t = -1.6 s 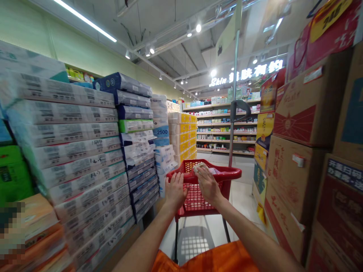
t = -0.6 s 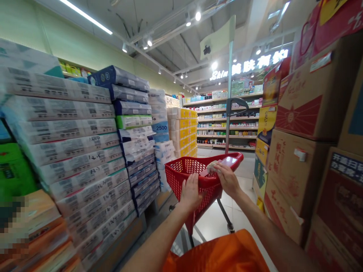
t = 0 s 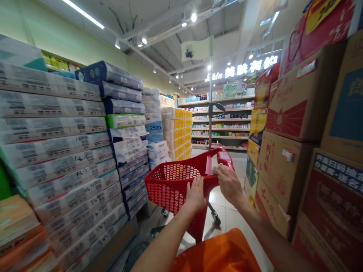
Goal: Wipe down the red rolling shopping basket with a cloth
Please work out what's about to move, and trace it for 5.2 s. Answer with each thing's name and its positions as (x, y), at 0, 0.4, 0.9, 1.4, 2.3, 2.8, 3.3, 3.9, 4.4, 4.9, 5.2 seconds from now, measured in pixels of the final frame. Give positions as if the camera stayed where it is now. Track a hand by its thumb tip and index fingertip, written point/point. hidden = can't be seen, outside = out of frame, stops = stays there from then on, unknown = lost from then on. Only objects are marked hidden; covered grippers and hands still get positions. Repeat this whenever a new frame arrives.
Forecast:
red rolling shopping basket: (190, 185) (187, 188) (182, 191) (178, 191) (177, 190) (178, 192) (180, 190) (179, 189) (177, 188) stops
small beige cloth: (217, 170) (205, 172) (195, 177) (207, 195) (193, 199) (174, 204) (142, 217) (156, 193) (175, 192) (189, 200) (194, 184)
left hand: (205, 198)/(201, 178) (191, 202)/(189, 182) (173, 206)/(173, 188) (169, 206)/(169, 187) (163, 217)/(164, 198) (151, 230)/(151, 207) (118, 246)/(118, 223) (146, 229)/(146, 208) (162, 225)/(163, 203) (175, 218)/(176, 198) (180, 216)/(181, 196)
right hand: (221, 177)/(214, 170) (208, 181)/(201, 175) (201, 183)/(193, 178) (214, 202)/(203, 194) (198, 204)/(187, 197) (177, 212)/(167, 206) (140, 226)/(133, 221) (163, 208)/(154, 201) (178, 207)/(171, 200) (191, 207)/(183, 199) (198, 198)/(190, 190)

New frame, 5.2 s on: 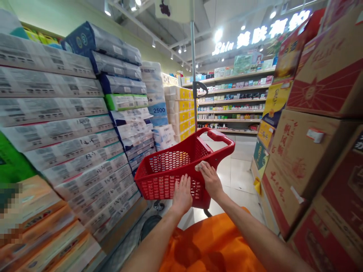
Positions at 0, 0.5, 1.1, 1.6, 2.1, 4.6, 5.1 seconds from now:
red rolling shopping basket: (181, 169) (191, 171) (193, 172) (187, 176) (201, 173) (190, 166) (196, 165)
small beige cloth: (201, 166) (216, 158) (206, 155) (229, 149) (216, 156) hidden hidden
left hand: (189, 195)/(189, 178) (188, 188)/(185, 170) (183, 186)/(180, 169) (172, 190)/(169, 172) (175, 192)/(171, 174) unknown
right hand: (206, 180)/(198, 172) (217, 172)/(212, 162) (212, 156)/(206, 154) (232, 150)/(227, 146) (219, 161)/(213, 156) unknown

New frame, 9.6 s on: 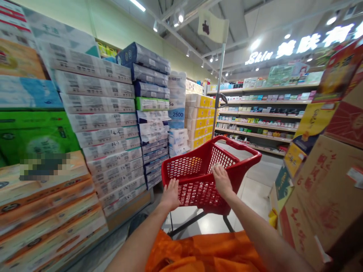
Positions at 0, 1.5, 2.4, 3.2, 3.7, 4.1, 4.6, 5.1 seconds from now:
red rolling shopping basket: (207, 177) (209, 174) (209, 169) (203, 170) (199, 173) (200, 172) (201, 171) (204, 170)
small beige cloth: (216, 168) (214, 170) (208, 177) (218, 177) (215, 177) (212, 182) (210, 181) (204, 184)
left hand: (177, 201)/(177, 181) (178, 202)/(177, 183) (191, 193)/(195, 179) (186, 198)/(191, 181) (183, 201)/(188, 183) (181, 199)/(185, 181) (183, 200)/(186, 182) (186, 201)/(188, 183)
right hand: (218, 179)/(211, 169) (218, 181)/(209, 170) (213, 186)/(206, 178) (220, 187)/(214, 179) (219, 188)/(213, 180) (211, 191)/(205, 181) (210, 193)/(204, 182) (209, 195)/(203, 183)

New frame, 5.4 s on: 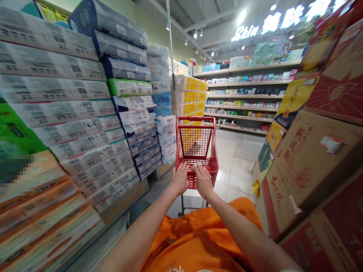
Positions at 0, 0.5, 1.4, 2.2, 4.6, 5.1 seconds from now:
small beige cloth: (196, 167) (195, 173) (194, 170) (188, 168) (195, 169) (199, 170)
left hand: (186, 181)/(189, 166) (190, 174)/(194, 170) (193, 173)/(195, 170) (186, 173)/(187, 170) unknown
right hand: (199, 177)/(194, 166) (210, 180)/(205, 166) (208, 179)/(202, 167) (207, 179)/(201, 169) (197, 176)/(193, 173) (204, 174)/(197, 168)

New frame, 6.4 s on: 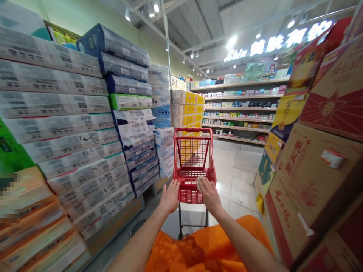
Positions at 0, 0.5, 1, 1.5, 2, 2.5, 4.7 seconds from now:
red rolling shopping basket: (193, 168) (193, 169) (193, 168) (193, 168) (192, 168) (192, 168) (199, 173)
small beige cloth: (201, 183) (205, 184) (209, 182) (207, 182) (196, 187) (196, 185) (219, 185)
left hand: (177, 199)/(179, 183) (177, 199)/(179, 183) (178, 200)/(179, 184) (178, 200)/(179, 184) (195, 188)/(195, 183) (191, 190)/(195, 183) (221, 196)/(219, 197)
right hand: (204, 190)/(197, 181) (207, 190)/(200, 180) (211, 190)/(205, 179) (209, 191)/(203, 180) stops

